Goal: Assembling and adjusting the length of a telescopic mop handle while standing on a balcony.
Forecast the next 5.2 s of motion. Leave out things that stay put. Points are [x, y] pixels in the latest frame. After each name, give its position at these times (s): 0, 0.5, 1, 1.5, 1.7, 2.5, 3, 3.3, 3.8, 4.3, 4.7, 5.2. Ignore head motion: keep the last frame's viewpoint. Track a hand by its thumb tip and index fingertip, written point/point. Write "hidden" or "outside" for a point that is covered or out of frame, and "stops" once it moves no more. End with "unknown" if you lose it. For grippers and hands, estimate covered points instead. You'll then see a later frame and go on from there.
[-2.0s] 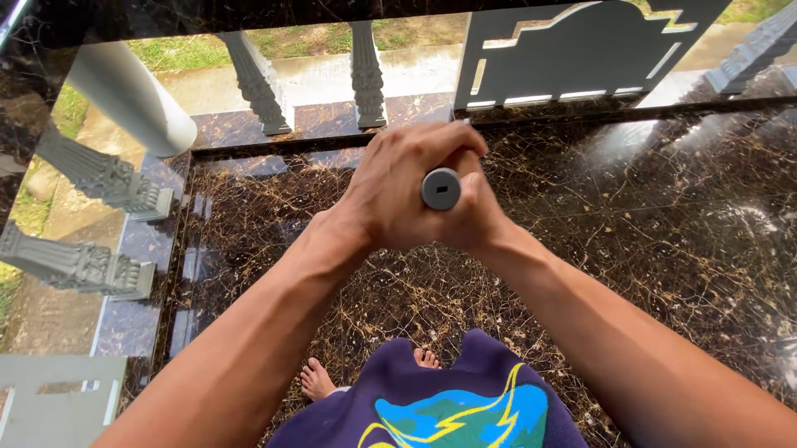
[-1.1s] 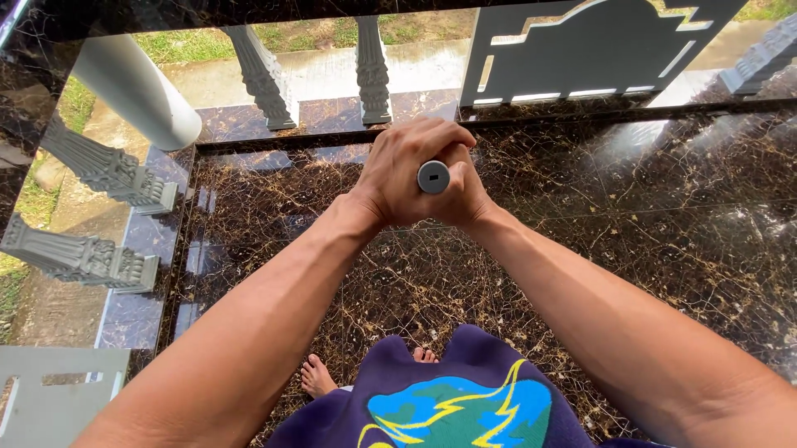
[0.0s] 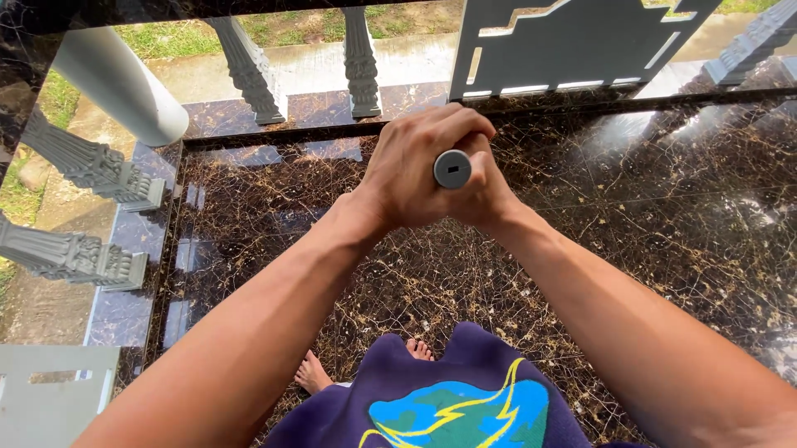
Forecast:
mop with gray-capped telescopic handle: [452, 169] [441, 194] [507, 153] [463, 181] [460, 200] [547, 196] [476, 177] [475, 217] [530, 363] outside [607, 291] [621, 200]
left hand: [479, 163]/[478, 138] [466, 188]/[467, 164] [536, 157]/[532, 130] [497, 175]/[490, 151] [492, 192]/[487, 167] [599, 203]/[592, 162] [507, 170]/[509, 146] [502, 213]/[506, 186] [579, 396]/[575, 343] outside [680, 308]/[679, 266] [684, 202]/[671, 174]
right hand: [415, 175]/[423, 157] [424, 187]/[432, 164] [437, 180]/[448, 156] [430, 178]/[436, 162] [431, 193]/[435, 174] [480, 210]/[497, 181] [448, 179]/[455, 161] [453, 205]/[455, 189] [484, 342]/[491, 318] [551, 443]/[552, 407] [555, 274]/[576, 251] [583, 200]/[591, 183]

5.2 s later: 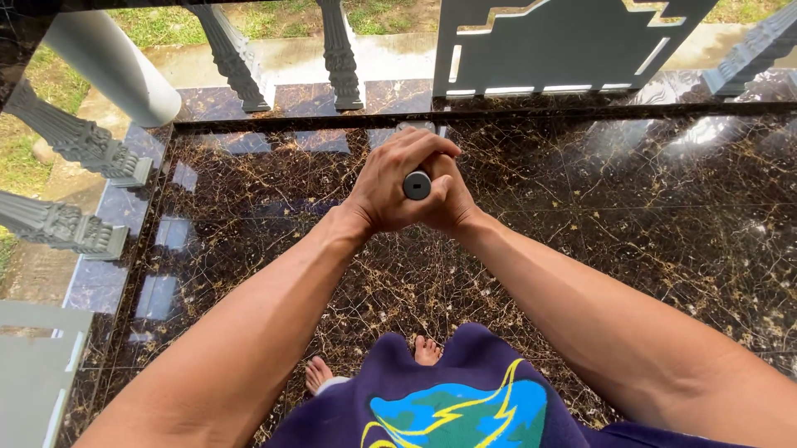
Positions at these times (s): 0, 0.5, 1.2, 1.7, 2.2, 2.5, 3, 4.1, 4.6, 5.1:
mop with gray-capped telescopic handle: [416, 185] [458, 160] [452, 148] [462, 206] [523, 186] [489, 180] [463, 202] [503, 177] [497, 206] [544, 315]
left hand: [445, 187]/[448, 161] [491, 162]/[494, 132] [479, 144]/[483, 124] [490, 200]/[495, 172] [563, 190]/[563, 154] [520, 180]/[524, 152] [491, 199]/[495, 174] [535, 175]/[537, 151] [527, 205]/[531, 179] [587, 332]/[584, 287]
right hand: [398, 185]/[406, 170] [417, 169]/[433, 141] [422, 149]/[432, 145] [434, 197]/[438, 186] [461, 199]/[483, 174] [450, 180]/[459, 174] [439, 200]/[440, 185] [468, 176]/[474, 165] [469, 200]/[469, 192] [496, 290]/[502, 263]

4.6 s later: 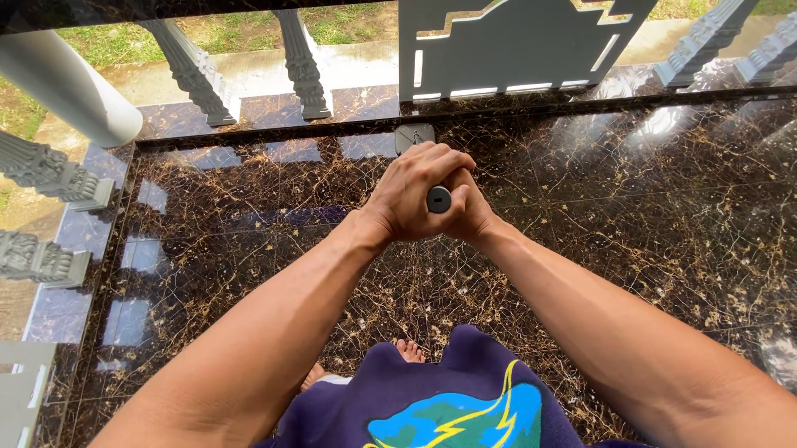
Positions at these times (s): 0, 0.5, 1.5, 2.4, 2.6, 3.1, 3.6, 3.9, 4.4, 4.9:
mop with gray-capped telescopic handle: [438, 199] [471, 298] [537, 229] [594, 170] [622, 204] [738, 204] [630, 136] [611, 113] [665, 152] [771, 101]
left hand: [460, 195]/[464, 169] [505, 310]/[503, 267] [581, 231]/[580, 199] [639, 161]/[632, 139] [676, 199]/[666, 172] outside [681, 130]/[676, 107] [660, 102]/[652, 82] [717, 140]/[703, 118] outside
right hand: [415, 196]/[414, 187] [428, 278]/[432, 251] [496, 224]/[503, 210] [551, 172]/[557, 157] [566, 202]/[579, 182] [651, 217]/[667, 197] [585, 146]/[591, 132] [571, 123]/[579, 107] [626, 143]/[624, 131] [680, 129]/[699, 114]

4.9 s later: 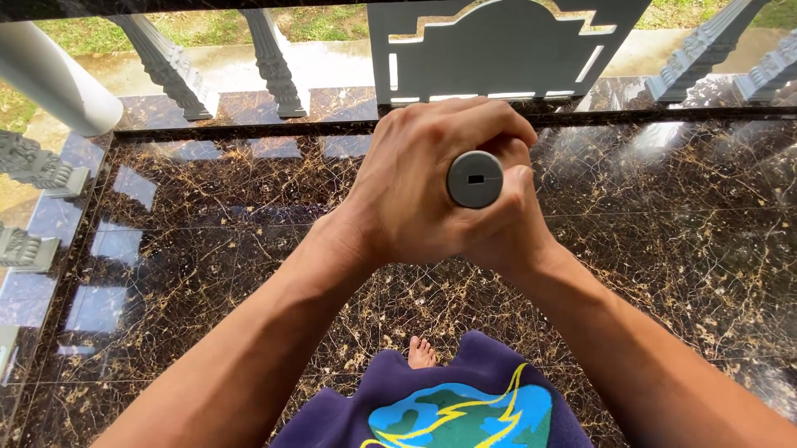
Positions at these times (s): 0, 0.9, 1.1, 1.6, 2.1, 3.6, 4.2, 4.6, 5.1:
mop with gray-capped telescopic handle: [474, 179] [447, 205] [451, 235] [474, 383] [474, 346] [624, 265] [614, 240] [575, 176] [581, 200]
left hand: [513, 186]/[517, 147] [472, 201]/[476, 174] [478, 234]/[480, 203] [514, 440]/[516, 370] [513, 379]/[522, 325] [690, 278]/[673, 238] [673, 249]/[672, 208] [619, 171]/[618, 143] [620, 195]/[622, 167]
right hand: [421, 194]/[438, 180] [424, 202]/[434, 183] [426, 228]/[433, 207] [421, 364]/[435, 329] [431, 330]/[444, 308] [565, 259]/[579, 228] [557, 236]/[568, 219] [537, 171]/[539, 162] [540, 197]/[545, 183]

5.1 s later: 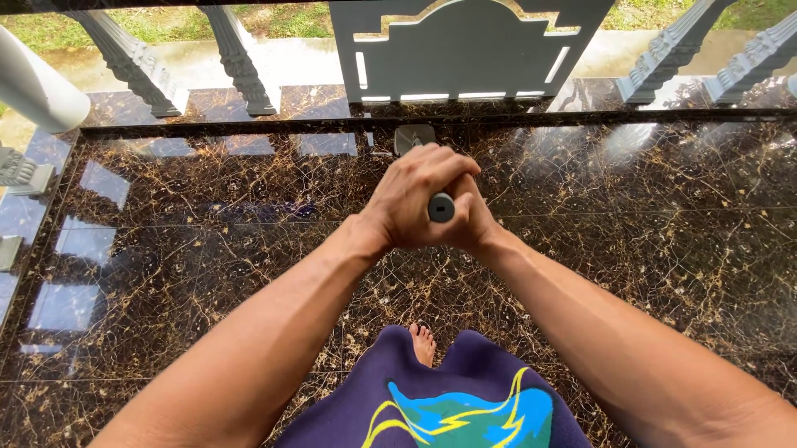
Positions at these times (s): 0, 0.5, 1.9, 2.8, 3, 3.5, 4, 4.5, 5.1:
mop with gray-capped telescopic handle: [441, 208] [477, 298] [539, 98] [573, 231] [617, 247] [552, 187] [533, 163] [560, 229] [588, 274]
left hand: [461, 204]/[467, 176] [511, 327]/[509, 278] [575, 85]/[571, 70] [630, 247]/[624, 206] [685, 275]/[667, 222] [596, 183]/[588, 154] [567, 155]/[568, 130] [603, 232]/[598, 198] [645, 289]/[644, 241]
right hand: [413, 204]/[418, 190] [429, 287]/[447, 255] [503, 100]/[508, 97] [520, 228]/[536, 199] [542, 254]/[566, 214] [505, 186]/[518, 169] [495, 164]/[501, 157] [511, 225]/[523, 203] [528, 260]/[540, 236]

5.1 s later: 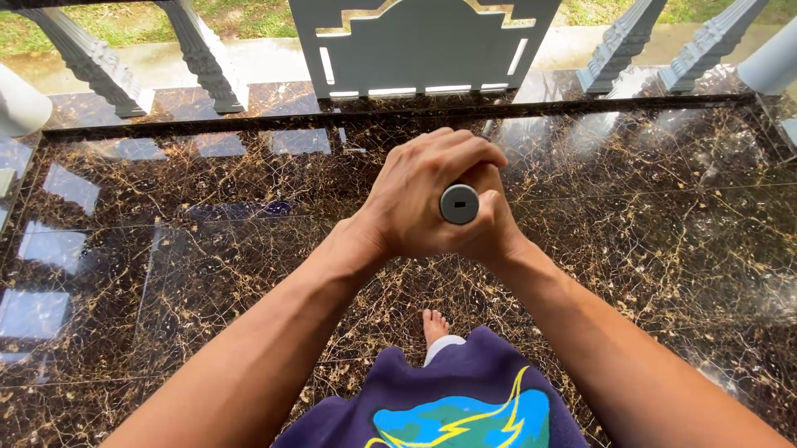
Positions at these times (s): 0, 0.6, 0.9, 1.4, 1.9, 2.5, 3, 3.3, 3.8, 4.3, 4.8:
mop with gray-capped telescopic handle: [458, 204] [501, 112] [538, 77] [573, 113] [651, 62] [582, 100] [617, 98] [698, 44] [646, 55] [605, 91] [674, 84]
left hand: [488, 205]/[492, 165] [530, 103]/[532, 78] [573, 64]/[572, 45] [609, 100]/[604, 79] [710, 47]/[696, 20] [620, 89]/[615, 66] [661, 86]/[648, 64] [765, 37]/[736, 23] [690, 47]/[687, 26] [646, 78]/[640, 60] [732, 70]/[714, 49]
right hand: [417, 201]/[426, 178] [469, 114]/[471, 111] [504, 85]/[510, 87] [539, 110]/[541, 107] [586, 86]/[604, 52] [548, 103]/[547, 99] [577, 102]/[578, 82] [620, 85]/[636, 58] [595, 65]/[601, 63] [567, 91]/[567, 89] [620, 97]/[623, 72]

